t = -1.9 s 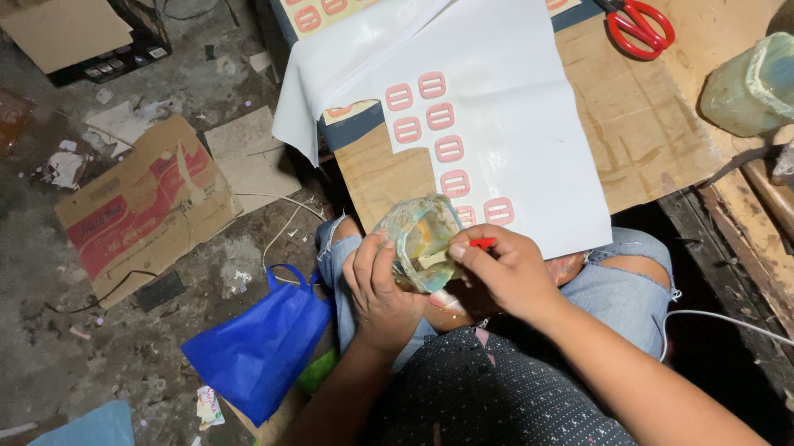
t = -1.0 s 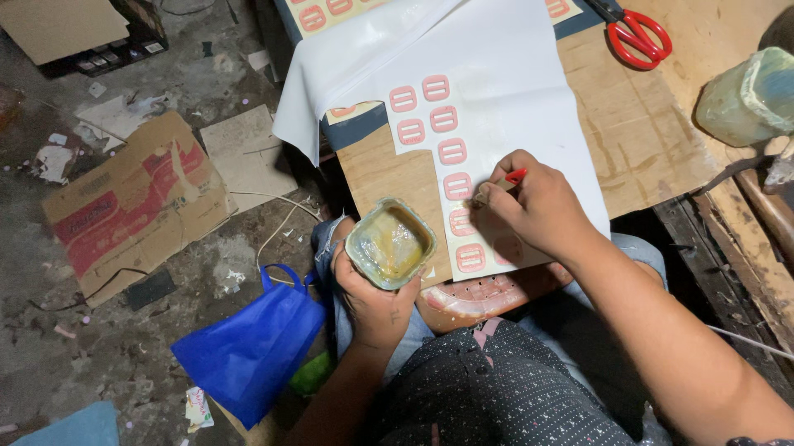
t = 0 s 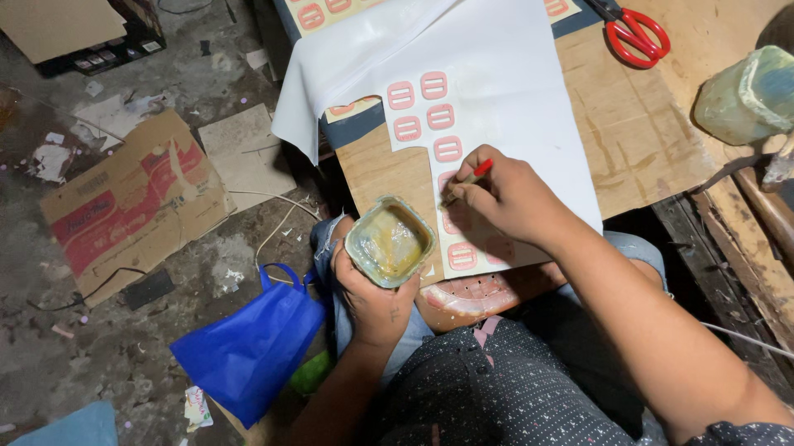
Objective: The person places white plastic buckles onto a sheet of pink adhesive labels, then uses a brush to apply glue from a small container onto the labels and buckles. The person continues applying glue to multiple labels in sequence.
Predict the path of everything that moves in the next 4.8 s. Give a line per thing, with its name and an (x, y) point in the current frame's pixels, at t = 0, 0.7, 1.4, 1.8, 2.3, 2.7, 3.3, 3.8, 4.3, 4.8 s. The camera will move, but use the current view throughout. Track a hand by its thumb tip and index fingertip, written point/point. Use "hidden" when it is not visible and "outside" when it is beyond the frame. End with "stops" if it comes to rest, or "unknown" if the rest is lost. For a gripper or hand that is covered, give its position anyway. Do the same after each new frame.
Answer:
small brush with red-tipped handle: (466, 181) (456, 239) (509, 235) (488, 255) (476, 260) (484, 231) (473, 261) (513, 228) (483, 241) (501, 216)
right hand: (463, 190)/(467, 178) (459, 256)/(454, 236) (494, 241)/(501, 234) (470, 261)/(483, 252) (471, 261)/(465, 259) (478, 233)/(479, 225) (459, 264)/(463, 250) (506, 221)/(515, 217) (476, 248)/(481, 238) (506, 209)/(505, 209)

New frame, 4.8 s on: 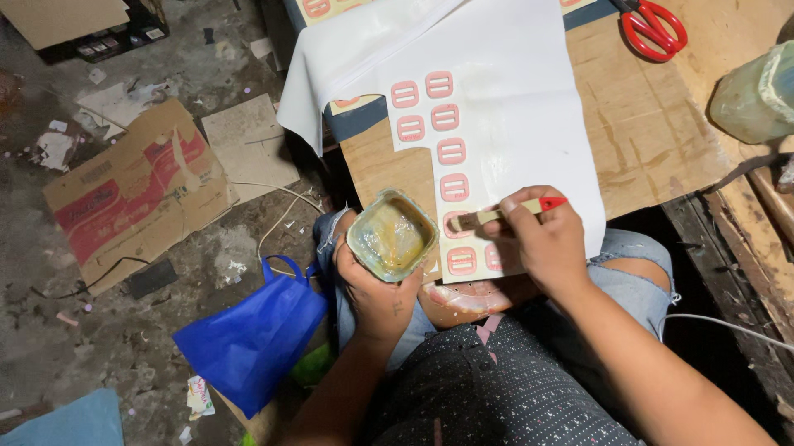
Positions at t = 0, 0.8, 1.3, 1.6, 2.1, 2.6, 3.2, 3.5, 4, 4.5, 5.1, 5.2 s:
small square plastic glue container: (392, 235) (407, 244) (537, 206) (606, 166) (598, 169) stops
small brush with red-tipped handle: (506, 212) (568, 256) (581, 256) (629, 232) (680, 235) (699, 260) (721, 288) (731, 301) (663, 259) (700, 291) (773, 352) outside
large rectangular metal glue can: hidden hidden hidden hidden hidden hidden hidden hidden (242, 243) (204, 272) (639, 246) (693, 252)
small round metal can cap: hidden hidden hidden hidden hidden hidden hidden hidden hidden hidden (669, 193) (705, 178)
left hand: (418, 262)/(353, 237) (421, 263)/(358, 240) (515, 252)/(471, 167) (524, 269)/(504, 194) (294, 283)/(292, 281) (341, 202)/(325, 188) (335, 182)/(322, 170) (316, 190)/(303, 177) (253, 218)/(242, 206) (198, 277)/(194, 233) (624, 229)/(648, 170) (678, 214)/(713, 169)
right hand: (511, 205)/(511, 205) (574, 231)/(563, 229) (563, 231)/(551, 210) (631, 185)/(617, 181) (691, 183)/(682, 194) (738, 218)/(722, 225) (740, 278)/(732, 272) (731, 271)/(731, 267) (659, 229)/(661, 204) (355, 327)/(339, 262) (653, 357)/outside (692, 357)/outside

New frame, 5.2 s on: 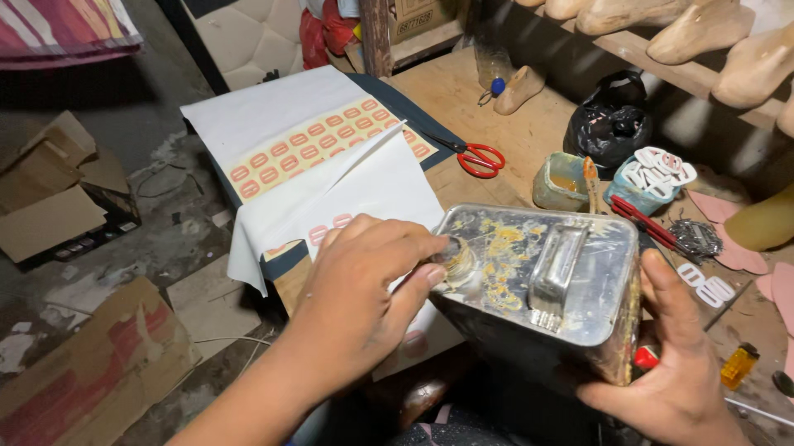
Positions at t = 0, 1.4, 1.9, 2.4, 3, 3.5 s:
small brush with red-tipped handle: (644, 358) (700, 253) (679, 273) (714, 299) (706, 318) (682, 327)
large rectangular metal glue can: (540, 297) (602, 241) (576, 254) (607, 271) (606, 283) (587, 292)
small round metal can cap: (449, 248) (402, 245) (456, 210) (463, 238) (470, 223) (476, 209)
left hand: (444, 271)/(452, 242) (390, 252)/(394, 250) (443, 214)/(448, 206) (446, 245)/(459, 230) (438, 269)/(444, 271) (459, 210)/(469, 208)
right hand: (582, 386)/(650, 251) (628, 281)/(642, 164) (604, 293)/(626, 183) (624, 309)/(673, 202) (619, 320)/(666, 226) (606, 335)/(667, 226)

